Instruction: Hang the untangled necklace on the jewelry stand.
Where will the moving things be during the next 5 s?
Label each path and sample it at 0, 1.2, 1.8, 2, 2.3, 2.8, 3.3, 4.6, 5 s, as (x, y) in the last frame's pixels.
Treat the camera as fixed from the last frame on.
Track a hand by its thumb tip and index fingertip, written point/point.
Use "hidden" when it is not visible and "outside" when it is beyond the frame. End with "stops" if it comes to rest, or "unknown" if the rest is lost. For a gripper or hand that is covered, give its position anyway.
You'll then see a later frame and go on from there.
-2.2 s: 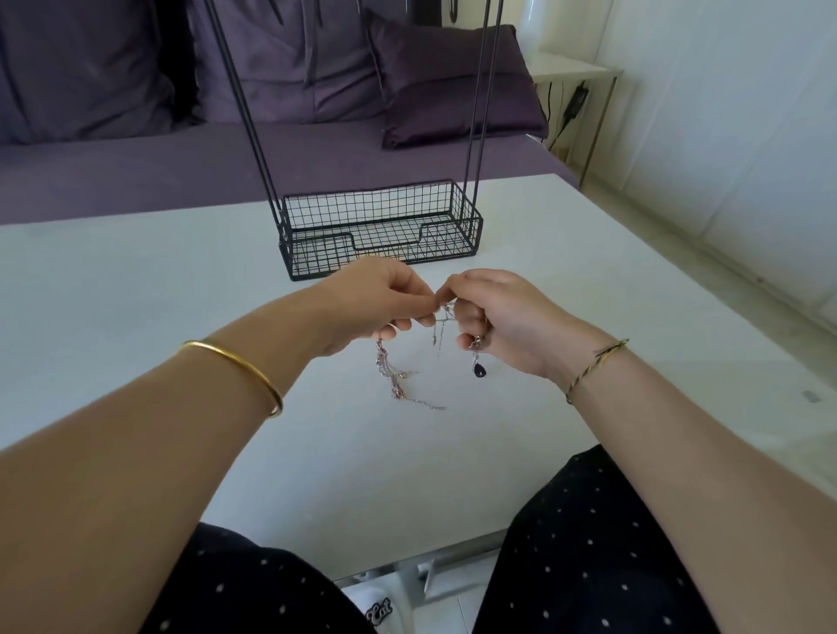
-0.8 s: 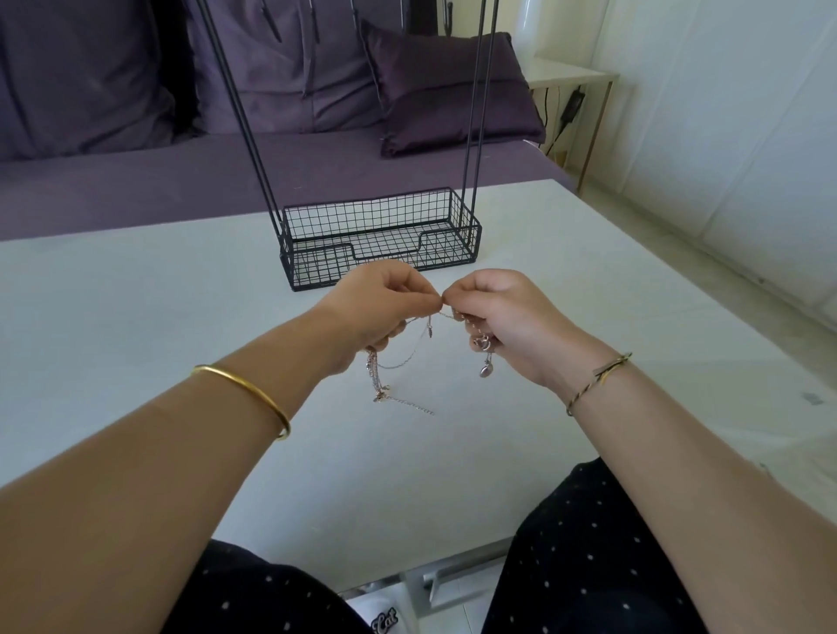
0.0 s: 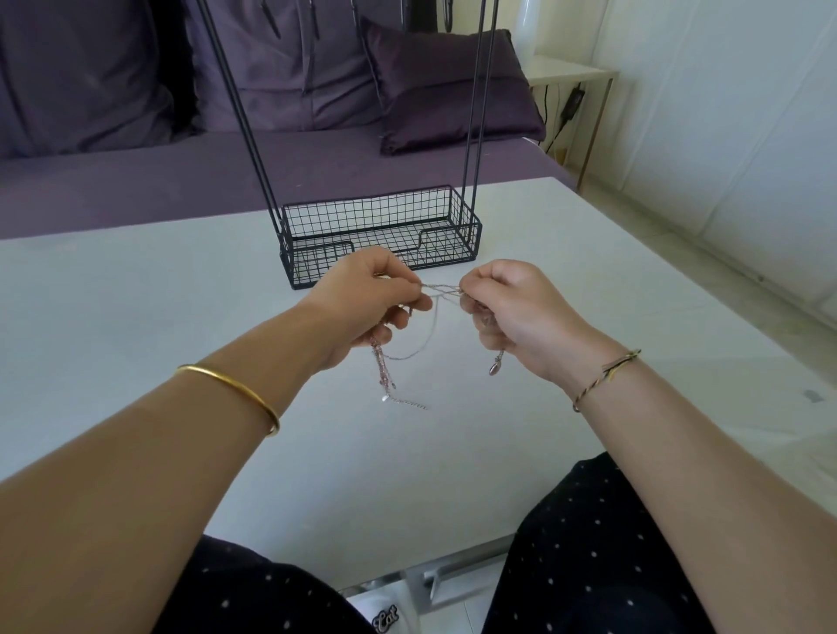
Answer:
tangled thin chain necklaces with pendants: (441, 298) (447, 309) (443, 309) (443, 323) (431, 342) (429, 345) (439, 343) (444, 343) (452, 338)
left hand: (415, 293)/(414, 288) (410, 322)/(417, 312) (367, 318)/(366, 284) (367, 322)/(379, 295) (384, 295)/(373, 316) (357, 279)/(363, 331) (335, 300)/(343, 331) (429, 334)/(452, 346) (443, 332)/(443, 333)
right hand: (472, 290)/(467, 298) (492, 252)/(494, 280) (477, 306)/(490, 295) (476, 299)/(477, 298) (468, 321)/(474, 324) (458, 347)/(462, 340) (474, 334)/(476, 333) (464, 330)/(462, 328) (465, 324)/(459, 328)

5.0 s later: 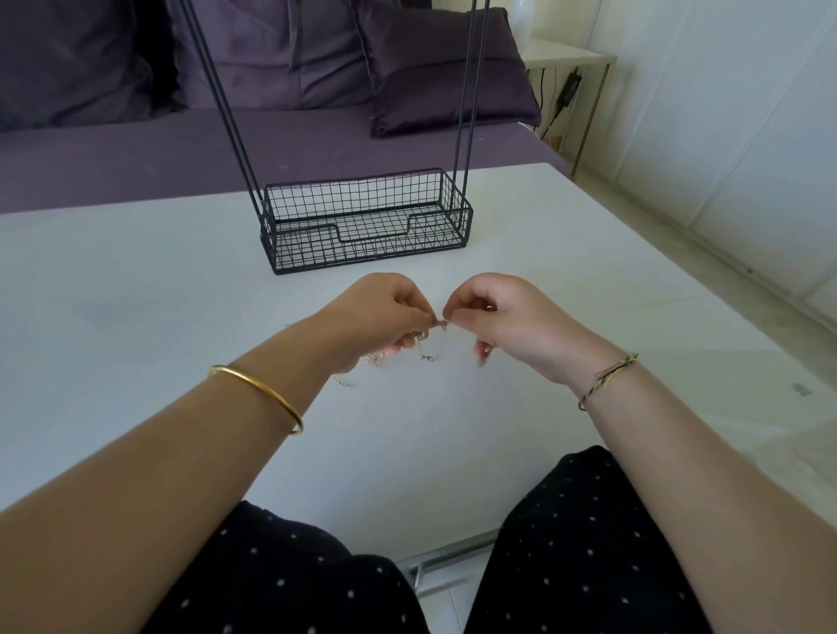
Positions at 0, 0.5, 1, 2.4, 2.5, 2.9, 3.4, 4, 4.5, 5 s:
tangled thin chain necklaces with pendants: (439, 327) (432, 316) (439, 319) (444, 319) (453, 322) (459, 320) (445, 314) (449, 302) (436, 311) (429, 313)
left hand: (430, 321)/(430, 322) (423, 303)/(429, 305) (425, 303)/(424, 307) (425, 307)/(426, 303) (430, 308)/(429, 309) (443, 307)/(452, 330) (423, 306)/(424, 307) (441, 306)/(440, 309) (406, 272)/(411, 277) (389, 261)/(398, 266)
right hand: (453, 313)/(447, 317) (439, 304)/(447, 305) (455, 317)/(453, 312) (461, 301)/(471, 310) (470, 298)/(475, 310) (468, 295)/(462, 303) (474, 300)/(473, 307) (476, 291)/(472, 298) (469, 318)/(463, 308) (446, 322)/(453, 320)

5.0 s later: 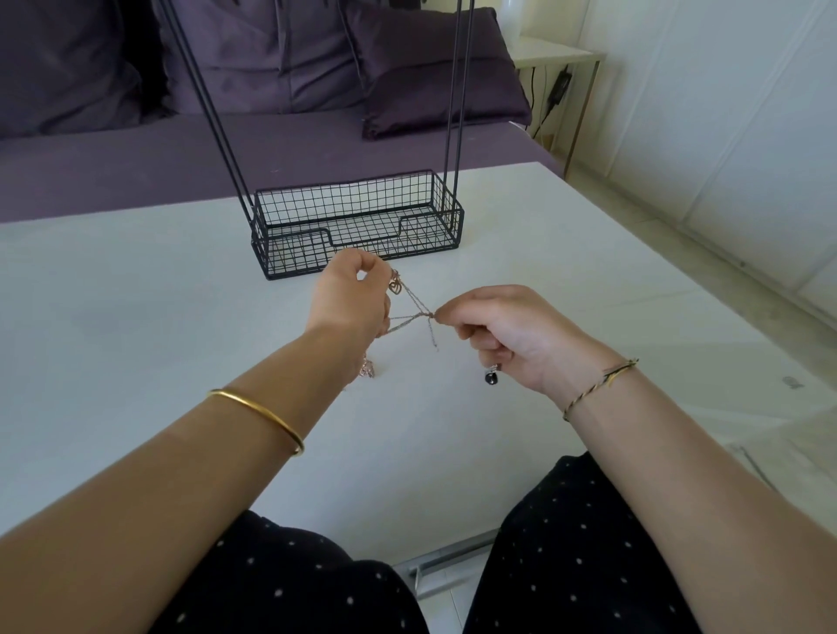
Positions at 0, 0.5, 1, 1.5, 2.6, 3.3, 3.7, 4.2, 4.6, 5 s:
tangled thin chain necklaces with pendants: (421, 315) (432, 307) (426, 309) (446, 346) (427, 337) (429, 332) (419, 331) (423, 335) (423, 347) (426, 356)
left hand: (380, 264)/(389, 269) (379, 267)/(391, 278) (390, 278)/(396, 288) (351, 328)/(379, 308) (260, 316)/(264, 301) (415, 313)/(418, 313) (389, 311)/(397, 307) (396, 333)/(408, 329) (382, 324)/(392, 323) (426, 323)/(426, 317)
right hand: (438, 324)/(445, 322) (457, 305)/(460, 305) (449, 299)/(452, 314) (544, 310)/(542, 318) (441, 312)/(441, 316) (444, 303)/(437, 306) (435, 312)/(429, 317) (448, 303)/(448, 310) (449, 300)/(444, 305) (444, 308)/(437, 313)

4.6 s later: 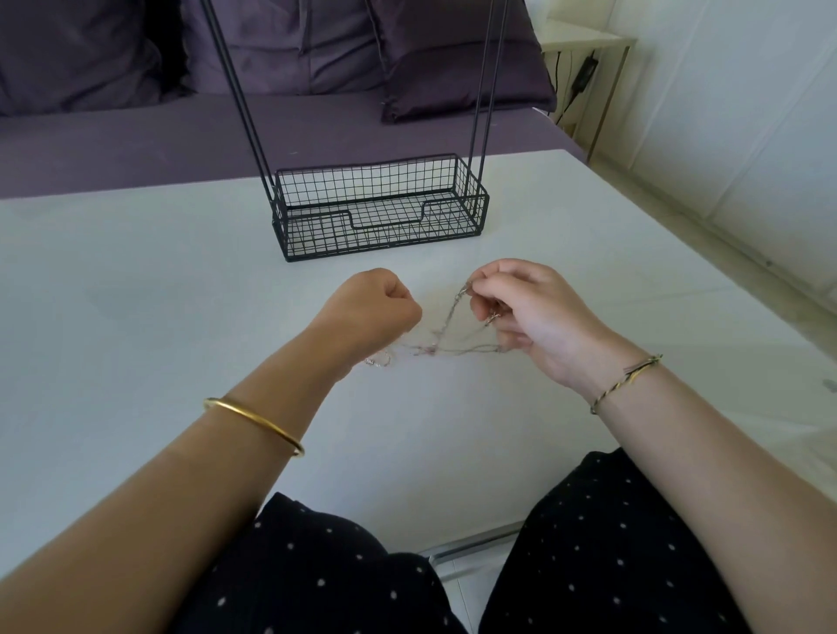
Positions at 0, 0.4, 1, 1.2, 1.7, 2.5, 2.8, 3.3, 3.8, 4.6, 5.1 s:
tangled thin chain necklaces with pendants: (446, 335) (449, 344) (447, 336) (453, 339) (451, 340) (443, 337) (448, 333) (453, 330) (506, 323) (473, 338) (452, 331)
left hand: (404, 309)/(415, 309) (450, 310)/(451, 304) (454, 291)/(448, 282) (454, 282)/(450, 285) (434, 283)/(443, 284) (414, 267)/(414, 270) (387, 277)/(396, 276) (367, 292)/(380, 282) (486, 328)/(482, 307) (419, 328)/(423, 340) (417, 312)/(428, 323)
right hand: (475, 287)/(470, 292) (469, 295)/(462, 299) (460, 286)/(461, 289) (462, 285)/(469, 291) (453, 285)/(457, 288) (463, 286)/(461, 292) (478, 267)/(477, 275) (512, 254)/(507, 259) (502, 200)/(493, 210) (511, 278)/(494, 272) (438, 306)/(439, 309)

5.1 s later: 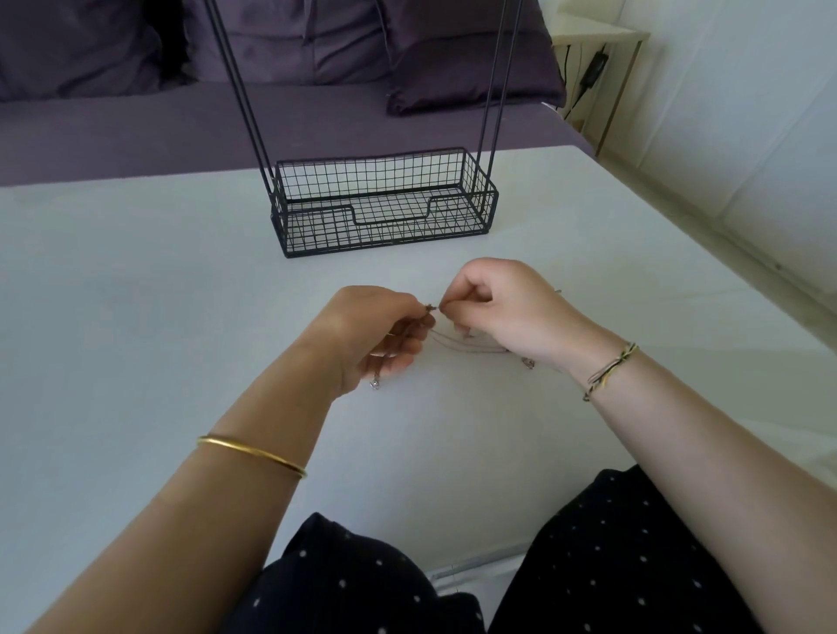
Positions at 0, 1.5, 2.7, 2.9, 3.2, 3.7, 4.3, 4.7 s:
tangled thin chain necklaces with pendants: (458, 335) (471, 299) (451, 299) (451, 297) (451, 293) (453, 306) (439, 329) (431, 326)
left hand: (421, 314)/(433, 325) (402, 304)/(391, 321) (435, 260)/(428, 268) (422, 268)/(415, 270) (371, 261)/(368, 259) (350, 266)/(348, 264) (396, 290)/(413, 279) (424, 276)/(421, 278)
right hand: (443, 308)/(445, 311) (490, 249)/(489, 254) (456, 242)/(449, 253) (456, 244)/(449, 257) (472, 231)/(463, 240) (501, 231)/(509, 234) (467, 254)/(464, 257) (437, 259)/(429, 258)

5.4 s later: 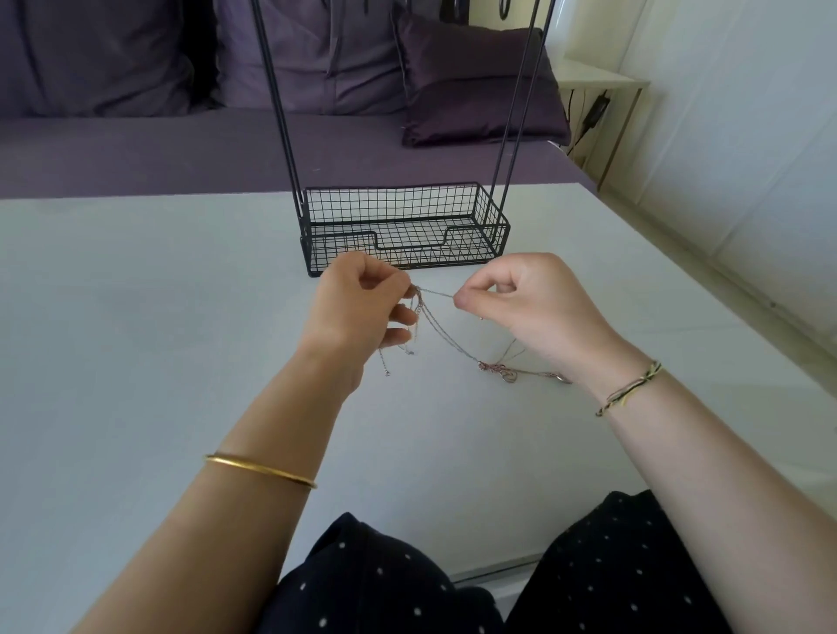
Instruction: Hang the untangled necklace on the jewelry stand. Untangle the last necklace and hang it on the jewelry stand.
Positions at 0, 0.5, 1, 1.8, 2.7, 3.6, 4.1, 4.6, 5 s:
tangled thin chain necklaces with pendants: (451, 337) (456, 331) (452, 350) (467, 360) (467, 346) (447, 351) (441, 353) (456, 344) (460, 349)
left hand: (401, 274)/(401, 277) (397, 288)/(396, 293) (373, 320)/(370, 318) (448, 340)/(446, 330) (426, 299)/(437, 301) (425, 323)/(430, 317) (423, 284)/(430, 293) (435, 290)/(446, 294) (418, 300)/(418, 297)
right hand: (453, 292)/(460, 304) (496, 257)/(499, 265) (479, 279)/(486, 299) (460, 245)/(455, 272) (509, 235)/(522, 251) (467, 284)/(464, 288) (453, 292)/(450, 300) (444, 295)/(445, 307) (446, 295)/(438, 299)

